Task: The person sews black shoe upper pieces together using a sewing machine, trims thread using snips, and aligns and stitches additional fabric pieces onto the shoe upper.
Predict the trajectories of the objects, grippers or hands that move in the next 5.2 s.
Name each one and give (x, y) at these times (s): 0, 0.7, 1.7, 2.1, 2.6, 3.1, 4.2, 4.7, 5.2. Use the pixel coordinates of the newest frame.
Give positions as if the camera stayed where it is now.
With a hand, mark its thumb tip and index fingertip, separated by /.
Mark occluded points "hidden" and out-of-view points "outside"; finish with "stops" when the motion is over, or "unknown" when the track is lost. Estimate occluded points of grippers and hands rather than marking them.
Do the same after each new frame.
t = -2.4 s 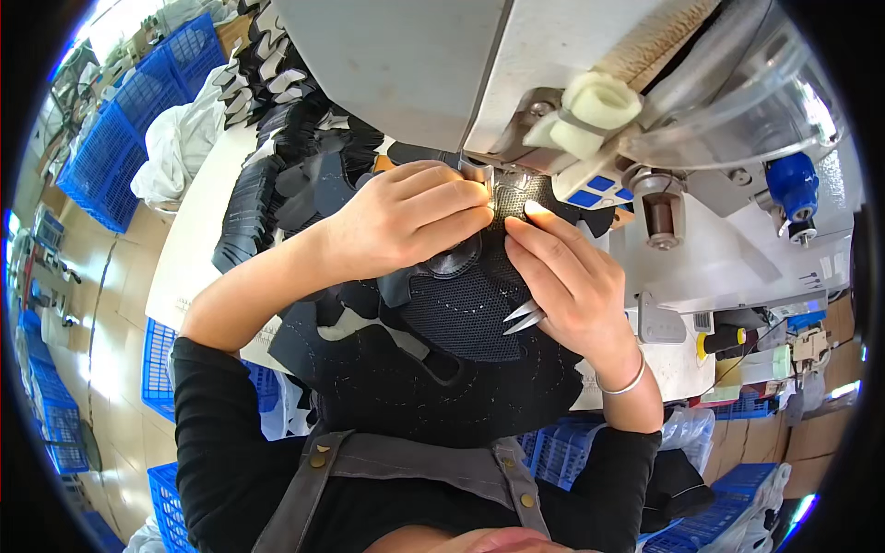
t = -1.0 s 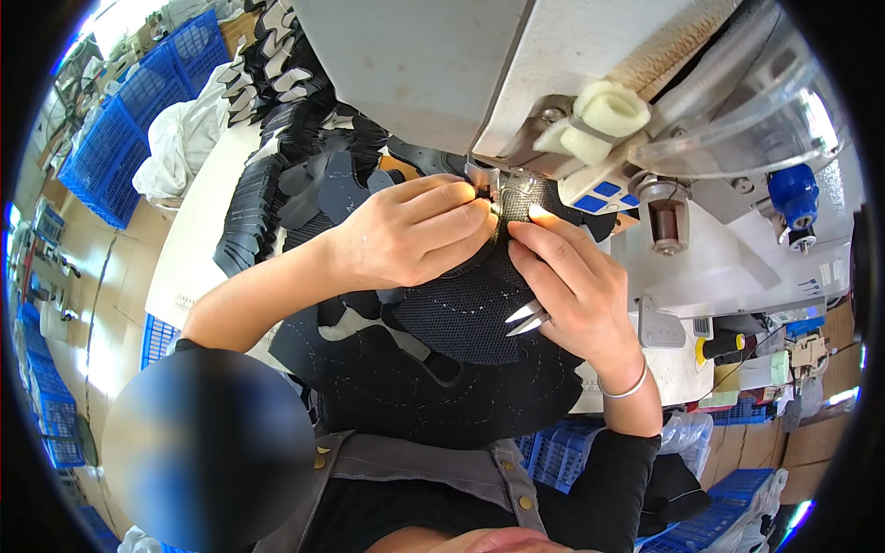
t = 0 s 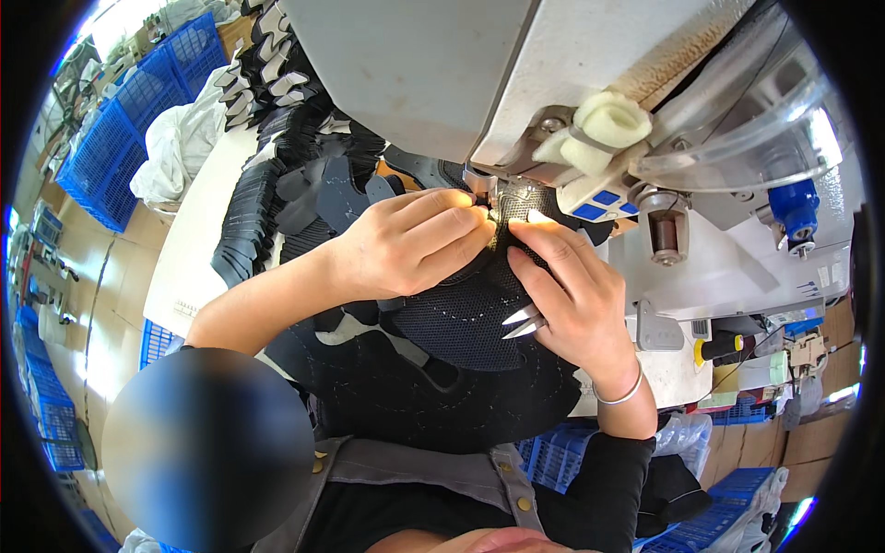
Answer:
black mesh shoe upper with overlays: (449, 290) (450, 287) (455, 282) (460, 276) (460, 276) (463, 276) (453, 277) stops
metal thread snips: (528, 321) (524, 320) (521, 326) hidden hidden hidden (526, 310) (530, 308) (528, 301)
left hand: (456, 243)/(479, 223) (459, 239)/(478, 220) (457, 233)/(475, 217) (463, 226)/(479, 213) (458, 228)/(478, 216) (461, 225)/(476, 213) (458, 232)/(474, 219) stops
right hand: (533, 275)/(522, 258) (527, 276)/(520, 256) (530, 285)/(527, 259) (849, 321)/(845, 316) (833, 302)/(822, 298) (820, 335)/(818, 326) (530, 279)/(518, 245) (530, 284)/(519, 246) (532, 278)/(514, 222)

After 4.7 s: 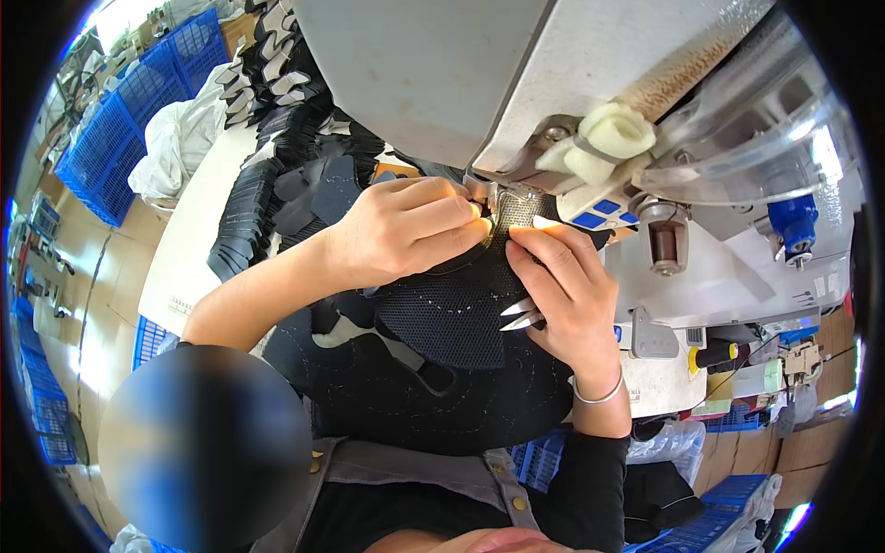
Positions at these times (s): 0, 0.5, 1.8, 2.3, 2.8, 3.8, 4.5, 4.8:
metal thread snips: (527, 314) (525, 306) (533, 295) (533, 294) (535, 301) (532, 312) (520, 310) (521, 309)
left hand: (454, 240)/(473, 225) (456, 239)/(475, 223) (444, 232)/(493, 225) (444, 231)/(464, 227) stops
right hand: (527, 290)/(517, 252) (529, 284)/(513, 228) (535, 283)/(509, 225) (537, 288)/(510, 227) (532, 286)/(511, 225) (543, 292)/(514, 245) (525, 282)/(503, 232) (527, 279)/(504, 230)

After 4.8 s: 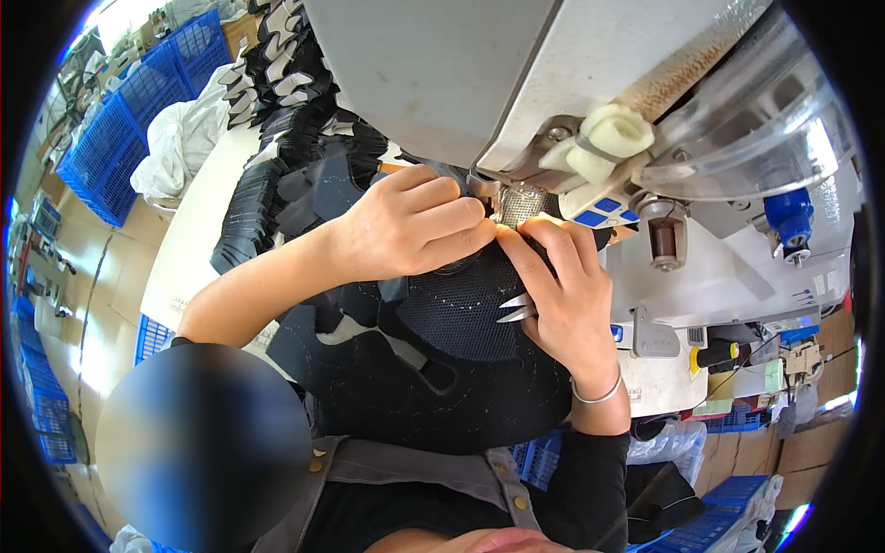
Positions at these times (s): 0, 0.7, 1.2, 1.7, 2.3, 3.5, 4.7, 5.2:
black mesh shoe upper with overlays: (451, 281) (448, 275) (450, 272) (453, 269) (458, 270) (467, 262) (466, 256) (467, 252)
metal thread snips: (523, 308) (521, 308) (527, 309) (532, 304) (538, 303) (559, 285) (568, 276) (566, 272)
left hand: (466, 232)/(472, 223) (465, 224)/(471, 220) (465, 225)/(474, 219) (463, 223)/(473, 216) (466, 225)/(477, 215) (460, 220)/(476, 211) (460, 221)/(463, 211) (461, 213)/(463, 209)
right hand: (529, 279)/(506, 230) (522, 276)/(507, 232) (527, 277)/(509, 231) (531, 276)/(511, 234) (532, 275)/(515, 235) (560, 257)/(525, 223) (557, 256)/(519, 212) (562, 248)/(529, 208)

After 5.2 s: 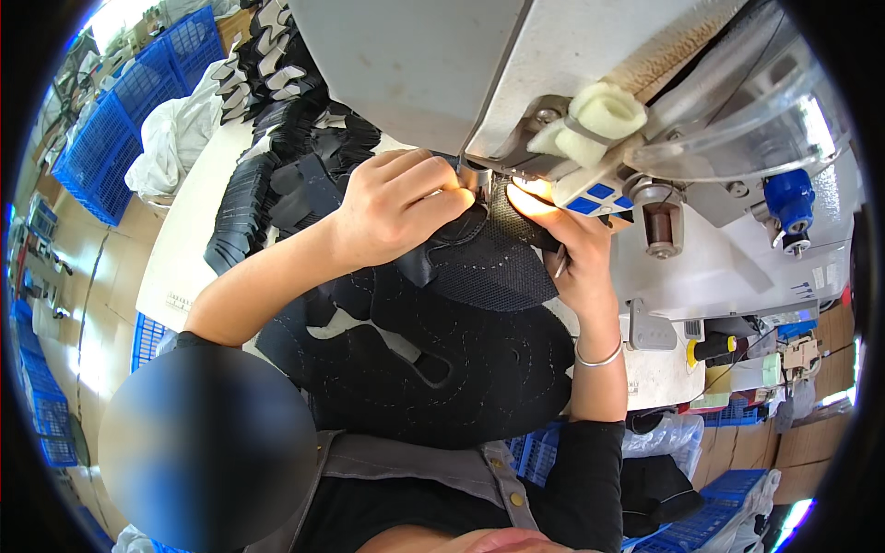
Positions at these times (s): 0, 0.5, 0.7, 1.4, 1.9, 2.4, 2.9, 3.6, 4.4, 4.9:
black mesh shoe upper with overlays: (459, 242) (459, 244) (458, 242) (457, 239) (404, 254) (401, 319) (386, 312) (427, 382) (38, 265) (392, 401)
metal thread snips: (560, 263) (557, 270) (556, 268) (551, 274) (488, 408) (553, 295) (559, 338) (628, 417) (584, 327) (600, 365)
left hand: (453, 203)/(454, 198) (454, 206)/(452, 200) (452, 205)/(451, 199) (452, 200)/(459, 194) (380, 281)/(398, 278) (378, 383)/(395, 369) (392, 391)/(395, 384) (388, 460)/(369, 454) unknown
right hand: (556, 239)/(522, 198) (538, 249)/(511, 205) (541, 247)/(514, 204) (543, 244)/(521, 208) (479, 322)/(455, 302) (494, 309)/(483, 265) (481, 351)/(483, 320) (497, 423)/(551, 395) (574, 327)/(585, 307) (518, 527)/(566, 462)

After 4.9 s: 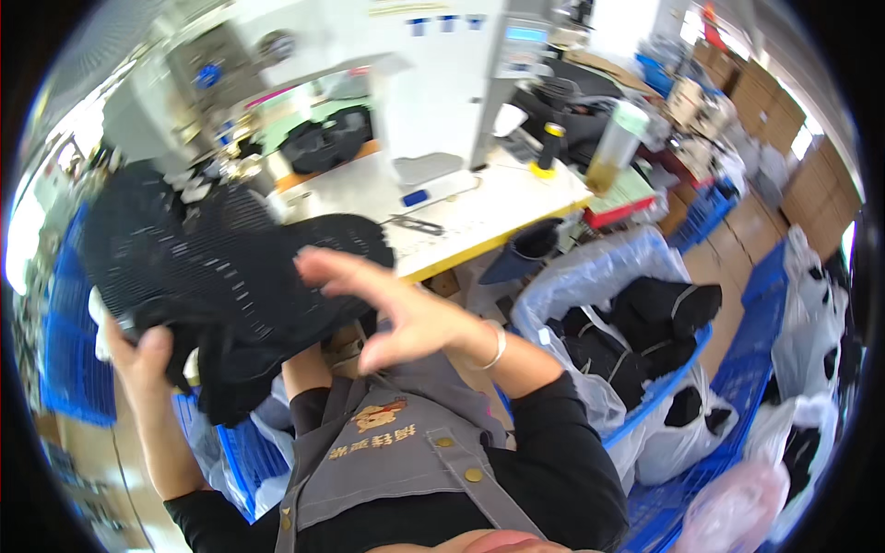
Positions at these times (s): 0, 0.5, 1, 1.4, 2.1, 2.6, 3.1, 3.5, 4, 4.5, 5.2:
black mesh shoe upper with overlays: (221, 290) (427, 239) (490, 213) (517, 205) (586, 130) (615, 41) hidden hidden (849, 273) (838, 176) hidden
left hand: (147, 334)/(122, 284) (403, 261)/(413, 222) (490, 204)/(489, 185) (328, 128)/(337, 117) (104, 103)/(124, 89) (117, 169)/(130, 154) (128, 167)/(140, 154) (120, 145)/(133, 133) (104, 109)/(118, 100) (110, 112)/(124, 102) (116, 147)/(128, 137)
right hand: (357, 353)/(322, 260) (457, 277)/(482, 213) (515, 260)/(521, 199) (530, 242)/(529, 222) (616, 134)/(613, 109) (648, 53)/(655, 46) unknown

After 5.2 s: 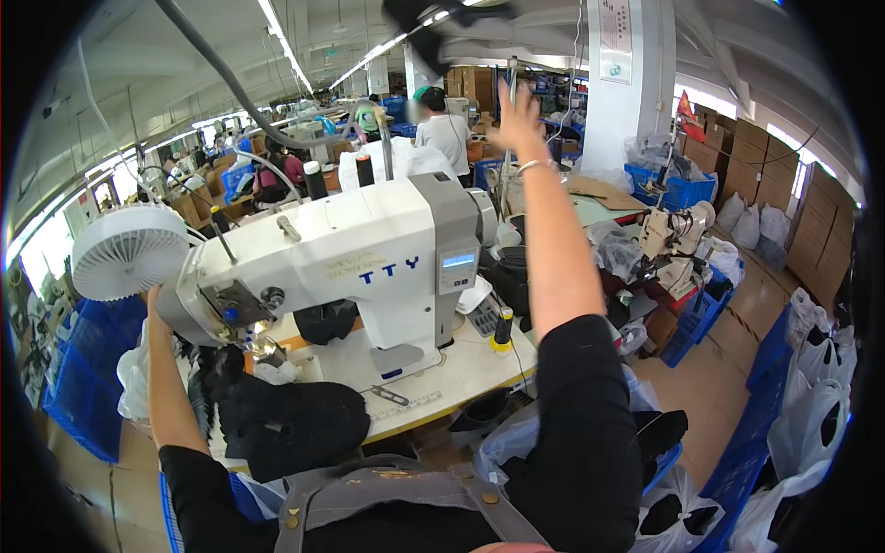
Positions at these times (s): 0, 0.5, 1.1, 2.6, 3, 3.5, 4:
black shoe upper with white markings: (293, 424) (293, 424) (293, 424) (284, 426) (279, 427) (301, 422) (267, 413)
small black fabric overlay piece: hidden hidden hidden hidden hidden (212, 432) (225, 407)
left hand: (160, 281)/(170, 274) (157, 290)/(169, 286) (156, 274)/(169, 267) (175, 225)/(193, 216) (193, 368)/(193, 363) (206, 441)/(197, 430) (208, 403)/(207, 400)
right hand: (494, 130)/(516, 77) (515, 180)/(529, 152) (520, 249)/(522, 226) (314, 426)/(312, 388) (311, 407)/(312, 396) (331, 380)/(330, 371) (288, 386)/(284, 376)

